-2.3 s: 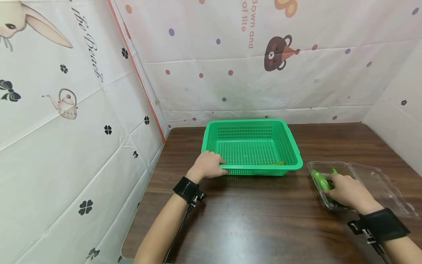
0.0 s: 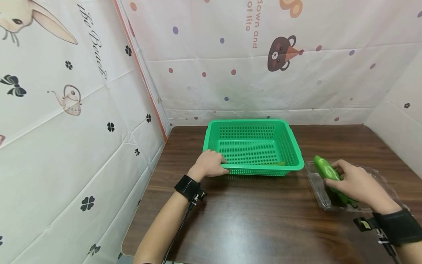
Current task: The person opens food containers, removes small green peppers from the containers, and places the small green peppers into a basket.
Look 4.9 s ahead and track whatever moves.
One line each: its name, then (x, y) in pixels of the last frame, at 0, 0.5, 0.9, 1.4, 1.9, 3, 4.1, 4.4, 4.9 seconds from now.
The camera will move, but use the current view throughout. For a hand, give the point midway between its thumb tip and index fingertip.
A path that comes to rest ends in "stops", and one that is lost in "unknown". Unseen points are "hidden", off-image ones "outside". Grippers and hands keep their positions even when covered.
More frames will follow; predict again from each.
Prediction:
small green pepper: (328, 172) (317, 154) (297, 143) (270, 147) (265, 153) (263, 158) stops
right hand: (331, 176) (321, 160) (302, 149) (278, 149) (273, 155) (271, 159) (270, 161) (269, 161) (266, 161)

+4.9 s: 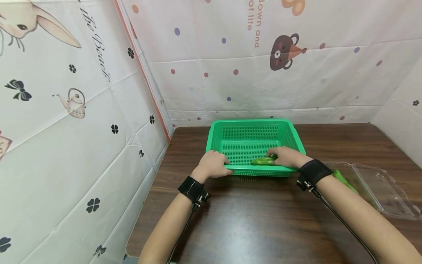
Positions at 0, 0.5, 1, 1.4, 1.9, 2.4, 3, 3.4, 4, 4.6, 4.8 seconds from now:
small green pepper: (344, 182) (344, 182) (344, 182) (344, 182) (344, 182) (344, 182) (344, 182) (344, 182) (344, 182) (344, 182) (346, 192)
right hand: (270, 161) (269, 161) (269, 161) (270, 160) (269, 161) (269, 160) (271, 155) (290, 151) (320, 165) (340, 177) (344, 181)

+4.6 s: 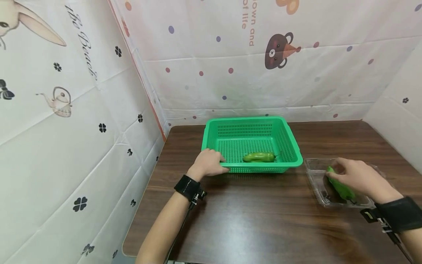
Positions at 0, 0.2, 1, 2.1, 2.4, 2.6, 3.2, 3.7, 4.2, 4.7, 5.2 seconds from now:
small green pepper: (340, 185) (339, 184) (337, 183) (331, 182) (330, 181) (330, 181) (332, 180) (332, 179) stops
right hand: (333, 173) (337, 176) (338, 185) (336, 184) (336, 183) (336, 182) (337, 181) (336, 182) (336, 182) (336, 182) (339, 181)

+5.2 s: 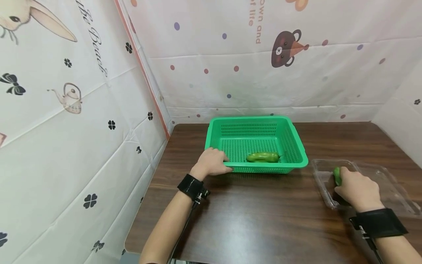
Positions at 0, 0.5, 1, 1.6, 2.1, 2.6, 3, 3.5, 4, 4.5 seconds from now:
small green pepper: (339, 179) (341, 176) (344, 169) (338, 154) (324, 147) (305, 141) (294, 140) (285, 137) (278, 139) (271, 140)
right hand: (345, 184) (348, 181) (352, 177) (345, 159) (330, 151) (310, 145) (300, 143) (291, 139) (285, 140) (278, 140)

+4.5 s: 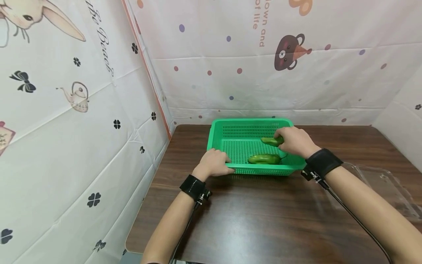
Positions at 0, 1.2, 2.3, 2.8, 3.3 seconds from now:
small green pepper: (273, 142) (267, 145) (262, 145) (262, 152) hidden
right hand: (280, 142) (274, 143) (269, 141) (267, 148) unknown

